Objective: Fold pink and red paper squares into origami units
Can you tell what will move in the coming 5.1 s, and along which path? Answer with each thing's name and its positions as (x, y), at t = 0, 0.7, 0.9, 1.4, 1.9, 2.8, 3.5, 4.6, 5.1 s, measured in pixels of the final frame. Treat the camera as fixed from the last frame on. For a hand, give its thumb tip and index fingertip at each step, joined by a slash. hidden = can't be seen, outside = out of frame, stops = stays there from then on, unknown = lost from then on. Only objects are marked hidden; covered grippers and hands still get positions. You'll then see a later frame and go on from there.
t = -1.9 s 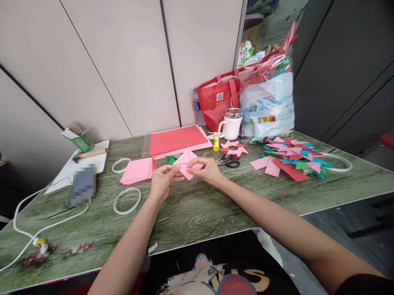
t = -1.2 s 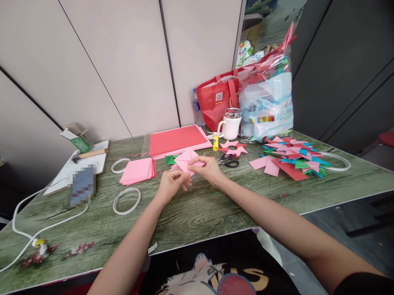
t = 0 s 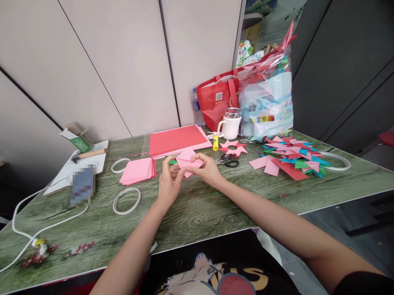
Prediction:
left hand: (187, 170)/(178, 157) (186, 170)/(183, 158) (187, 172)/(184, 157) (185, 169)/(184, 159) (188, 173)/(184, 159) (189, 174)/(188, 163) (190, 174)/(188, 163) (185, 171)/(183, 161) (181, 168)/(181, 164)
right hand: (187, 169)/(191, 164) (187, 168)/(188, 164) (188, 167)/(188, 163) (188, 167)/(188, 163) (188, 167)/(189, 162) (189, 166)/(190, 163) (189, 173)/(188, 159) (193, 159)/(188, 156) (192, 162)/(190, 160)

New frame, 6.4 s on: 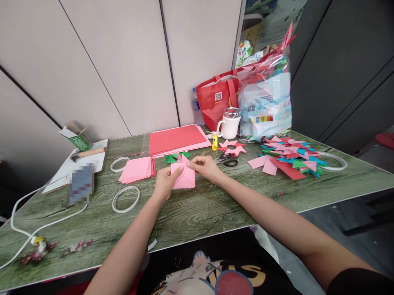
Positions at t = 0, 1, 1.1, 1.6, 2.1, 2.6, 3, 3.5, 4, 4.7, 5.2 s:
folded pink origami paper: (183, 175) (183, 175) (184, 175) (185, 176) (189, 184) (191, 187) (191, 185) (183, 175) (180, 171) (181, 168) (180, 165)
left hand: (185, 168)/(186, 170) (184, 168)/(185, 171) (185, 169)/(185, 171) (185, 169)/(185, 172) (193, 175)/(180, 185) (197, 181)/(180, 187) (195, 178)/(184, 187) (183, 168)/(183, 170) (178, 163)/(180, 164) (180, 165)/(179, 165) (182, 167)/(182, 166)
right hand: (187, 165)/(191, 168) (187, 170)/(187, 166) (188, 166)/(188, 168) (188, 165)/(190, 169) (185, 171)/(185, 172) (184, 174)/(186, 175) (184, 170)/(184, 172) (189, 161)/(194, 167) (186, 165)/(187, 161) (189, 164)/(189, 160) (189, 164)/(188, 159)

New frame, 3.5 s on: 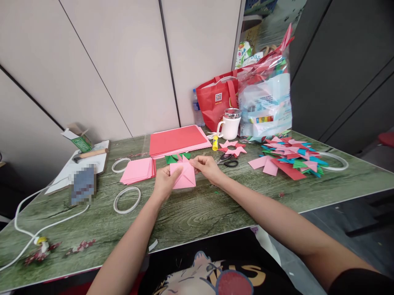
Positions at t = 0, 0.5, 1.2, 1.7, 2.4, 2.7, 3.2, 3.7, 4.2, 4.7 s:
folded pink origami paper: (183, 175) (180, 172) (182, 169) (181, 166) (186, 170) (185, 170) (185, 169) (185, 167) stops
left hand: (184, 168)/(184, 170) (178, 164)/(180, 164) (180, 165)/(179, 166) (182, 167)/(182, 166) (177, 164)/(173, 157) (181, 168)/(179, 159) (187, 171)/(185, 168) (186, 173)/(186, 171) (186, 171)/(184, 169) (180, 168)/(182, 165)
right hand: (189, 161)/(194, 167) (187, 166)/(187, 161) (189, 164)/(190, 160) (190, 164)/(188, 160) (192, 165)/(187, 158) (189, 168)/(186, 159) (186, 169)/(186, 167) (185, 171)/(186, 171) (184, 172)/(184, 163) (190, 167)/(186, 166)

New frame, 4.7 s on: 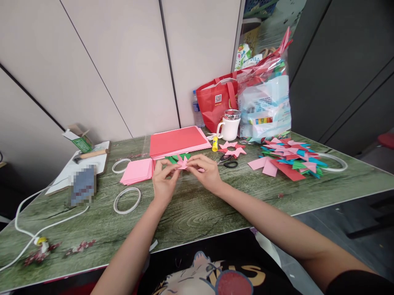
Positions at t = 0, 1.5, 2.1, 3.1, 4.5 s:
folded pink origami paper: (183, 166) (181, 156) (183, 158) (182, 163) (181, 163)
right hand: (190, 167)/(186, 167) (187, 169)/(188, 168) (187, 168)/(195, 158) (184, 173)/(187, 167) (185, 171)/(188, 161)

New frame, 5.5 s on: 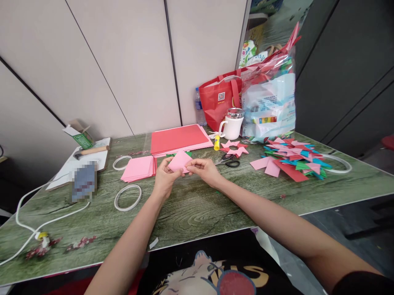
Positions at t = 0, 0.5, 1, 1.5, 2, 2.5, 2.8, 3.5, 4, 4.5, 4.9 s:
left hand: (185, 170)/(177, 159) (184, 168)/(179, 160) (185, 169)/(178, 160) (185, 169)/(179, 160) (184, 168)/(179, 161) (184, 168)/(179, 161) (187, 170)/(179, 160) (183, 165)/(181, 160) (181, 161)/(183, 159) stops

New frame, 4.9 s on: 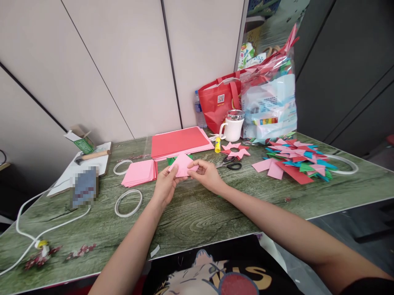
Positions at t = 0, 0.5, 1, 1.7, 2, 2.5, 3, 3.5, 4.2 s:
left hand: (181, 165)/(184, 164) (182, 167)/(183, 164) (188, 173)/(185, 168) (181, 167)/(182, 165) (179, 167)/(179, 166) (181, 168)/(182, 167) (185, 171)/(186, 169) stops
right hand: (188, 173)/(189, 169) (188, 173)/(189, 169) (189, 171)/(190, 166) (188, 173)/(188, 170) (192, 173)/(185, 171) (190, 175)/(184, 174) (188, 175)/(186, 174) (192, 175)/(187, 177) (187, 175)/(184, 162)

